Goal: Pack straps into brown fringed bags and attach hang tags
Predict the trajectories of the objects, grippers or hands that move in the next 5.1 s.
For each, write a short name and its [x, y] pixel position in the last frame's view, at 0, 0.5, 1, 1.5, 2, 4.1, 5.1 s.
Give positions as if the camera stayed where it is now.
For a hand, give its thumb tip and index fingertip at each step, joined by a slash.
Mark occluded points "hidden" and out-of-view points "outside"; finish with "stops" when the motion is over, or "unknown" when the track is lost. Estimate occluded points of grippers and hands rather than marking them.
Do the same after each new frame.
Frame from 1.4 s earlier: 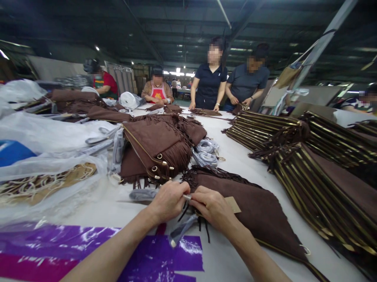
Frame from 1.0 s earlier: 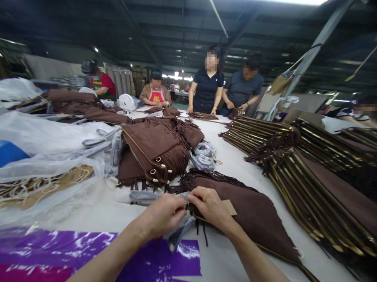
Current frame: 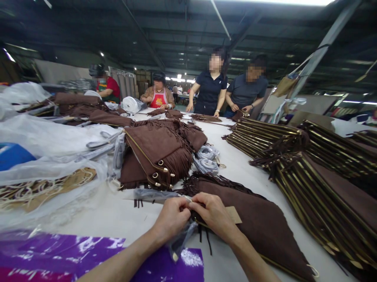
brown fringed bag: [256, 226] [257, 224] [256, 223] [258, 224] [257, 220] [231, 193] [117, 127]
kraft paper hang tag: [234, 215] [232, 215] [231, 217] [231, 216] [213, 214] hidden hidden
left hand: [187, 211]/[187, 215] [185, 200]/[184, 203] [193, 203]/[195, 210] [189, 204]/[187, 208] [184, 201]/[181, 199] [221, 203]/[214, 202] unknown
right hand: [191, 203]/[191, 208] [189, 203]/[187, 207] [191, 196]/[192, 205] [193, 196]/[193, 204] [211, 220]/[206, 212] unknown

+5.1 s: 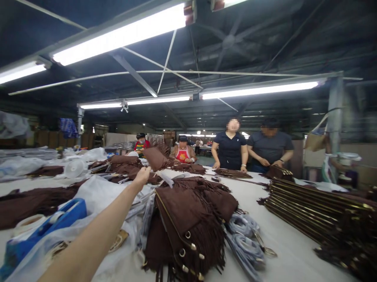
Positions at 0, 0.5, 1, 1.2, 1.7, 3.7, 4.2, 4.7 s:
brown fringed bag: [154, 188] [129, 165] [129, 165] [129, 165] [129, 165] hidden hidden hidden
brown fringed bag: [186, 209] [213, 239] outside outside outside outside stops
kraft paper hang tag: hidden hidden hidden hidden hidden [112, 239] [124, 242] outside

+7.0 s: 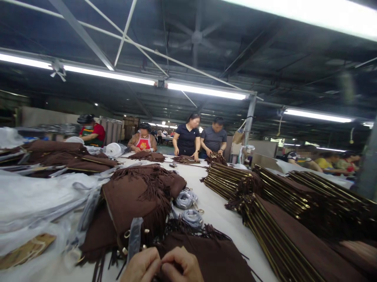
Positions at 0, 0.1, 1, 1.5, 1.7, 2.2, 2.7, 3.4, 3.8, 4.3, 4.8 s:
brown fringed bag: [212, 257] [218, 271] [219, 276] [217, 280] [213, 278] [214, 281] [213, 280] [211, 278] [209, 281] [210, 272] [211, 277]
left hand: [161, 254]/[153, 271] [160, 255]/[152, 275] [146, 279]/outside [150, 281]/outside [150, 271]/[153, 279] [150, 270]/[153, 277] [150, 269]/[153, 276] [151, 263]/[156, 266] [153, 263]/[156, 261] [150, 271]/[151, 275] [148, 264]/[151, 270]
right hand: [165, 266]/[161, 269] [166, 265]/[164, 272] [173, 280]/outside [169, 281]/outside [169, 273]/outside [164, 270]/[163, 281] [166, 269]/[164, 280] [162, 264]/[163, 273] [155, 270]/[153, 272] [155, 257]/[163, 266] [160, 264]/[161, 263]

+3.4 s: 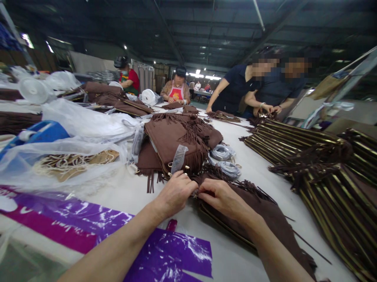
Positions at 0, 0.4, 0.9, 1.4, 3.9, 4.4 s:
brown fringed bag: [256, 221] [253, 222] [255, 216] [258, 221] [288, 210] [280, 210]
left hand: [190, 190]/[194, 193] [191, 191]/[194, 190] [190, 195]/[190, 197] [188, 190]/[191, 195] [191, 182]/[187, 183] [188, 183]/[185, 181]
right hand: [202, 194]/[202, 200] [195, 196]/[193, 197] [195, 188]/[201, 196] [199, 194]/[199, 192] [210, 204]/[196, 192] [201, 201]/[196, 199]

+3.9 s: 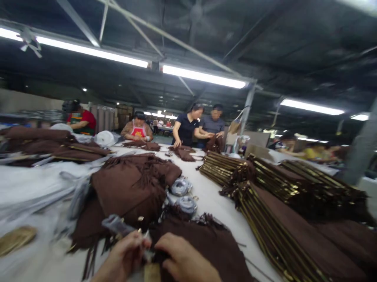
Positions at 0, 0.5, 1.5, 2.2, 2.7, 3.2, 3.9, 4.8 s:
brown fringed bag: [209, 247] [203, 255] [207, 265] [204, 272] [182, 239] [193, 254] stops
kraft paper hang tag: [152, 273] hidden hidden hidden hidden outside stops
left hand: [142, 242]/[140, 244] [139, 244]/[137, 242] [151, 254]/[148, 258] [116, 246]/[110, 268] [144, 278]/[151, 266] outside outside outside
right hand: [166, 265]/[150, 254] [153, 266]/[147, 266] [154, 248]/[152, 244] outside/[147, 279] [178, 262]/[170, 248] [170, 248]/[170, 253] [184, 230]/[181, 234] outside

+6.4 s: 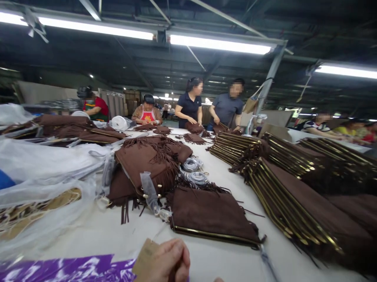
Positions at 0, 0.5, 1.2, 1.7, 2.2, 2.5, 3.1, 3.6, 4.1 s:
coiled plastic-wrapped strap: [196, 178] [196, 178] [196, 178] [200, 178] [198, 176] [198, 169] [190, 200] [194, 195] [194, 195]

